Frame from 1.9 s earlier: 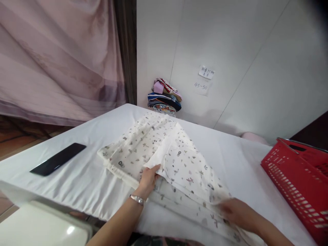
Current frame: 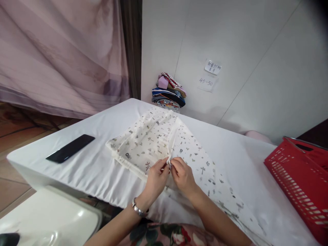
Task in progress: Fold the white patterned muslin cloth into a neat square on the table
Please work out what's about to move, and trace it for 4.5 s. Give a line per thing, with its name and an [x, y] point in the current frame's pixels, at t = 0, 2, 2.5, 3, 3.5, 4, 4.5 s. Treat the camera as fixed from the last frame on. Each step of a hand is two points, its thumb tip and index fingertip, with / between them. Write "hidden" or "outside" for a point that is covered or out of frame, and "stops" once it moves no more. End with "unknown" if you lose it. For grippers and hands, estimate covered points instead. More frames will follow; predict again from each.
white patterned muslin cloth: [169, 152] [177, 165] [177, 164] [180, 164] [179, 164] [195, 165] [193, 175]
left hand: [170, 166]/[172, 159] [171, 138]/[174, 139] [169, 141]/[175, 139] [171, 141]/[174, 141] [173, 141]/[176, 140] [199, 133]/[201, 131] [190, 151]/[189, 147]

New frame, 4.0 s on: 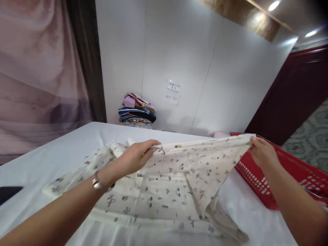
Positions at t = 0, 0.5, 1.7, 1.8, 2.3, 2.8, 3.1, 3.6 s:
white patterned muslin cloth: [159, 181] [160, 193] [134, 193] [134, 193] [153, 202] [159, 189] [163, 192] [160, 194]
left hand: [154, 148]/[159, 145] [153, 168]/[154, 164] [178, 201]/[176, 199] [178, 201]/[176, 199] [157, 209]/[156, 203] [128, 152]/[130, 151] [110, 192]/[118, 192] [67, 226]/[88, 211]
right hand: [248, 136]/[248, 139] [236, 149]/[236, 151] [181, 205]/[174, 196] [179, 206]/[172, 200] [192, 229]/[203, 239] [214, 161]/[215, 160] [212, 171]/[211, 169] [213, 194]/[211, 192]

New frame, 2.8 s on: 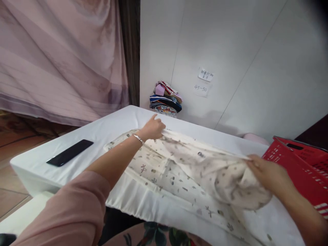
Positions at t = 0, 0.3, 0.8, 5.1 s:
white patterned muslin cloth: [182, 171] [184, 175] [181, 176] [179, 180]
left hand: [159, 133]/[161, 133] [144, 160]/[150, 163] [117, 174]/[129, 169] [117, 191]/[121, 192]
right hand: [248, 163]/[248, 161] [240, 173]/[238, 171] [236, 195]/[233, 192] unknown

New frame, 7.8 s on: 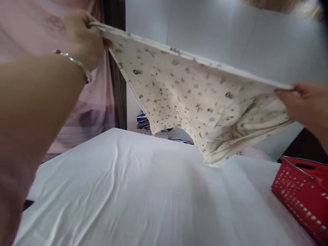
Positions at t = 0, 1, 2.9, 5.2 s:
white patterned muslin cloth: [192, 96] [162, 186] [181, 216] [184, 215]
left hand: [96, 34]/[97, 30] [60, 204]/[66, 204] [126, 226]/[134, 221] outside

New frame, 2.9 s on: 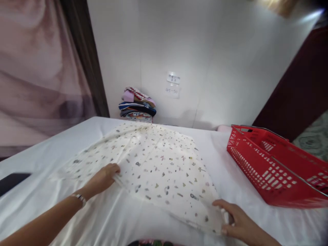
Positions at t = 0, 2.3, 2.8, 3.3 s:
white patterned muslin cloth: [151, 164] [156, 166] [149, 161] [149, 155]
left hand: [112, 176]/[119, 174] [128, 188]/[133, 190] [108, 153]/[111, 151] [108, 149]/[112, 148]

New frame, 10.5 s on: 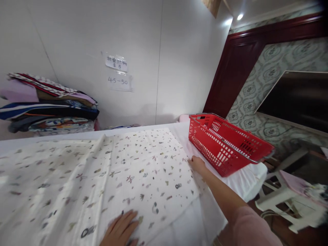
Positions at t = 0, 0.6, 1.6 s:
white patterned muslin cloth: [97, 181] [93, 195] [94, 188]
right hand: [189, 159]/[191, 161] [208, 178]/[208, 179] [188, 172]/[187, 163]

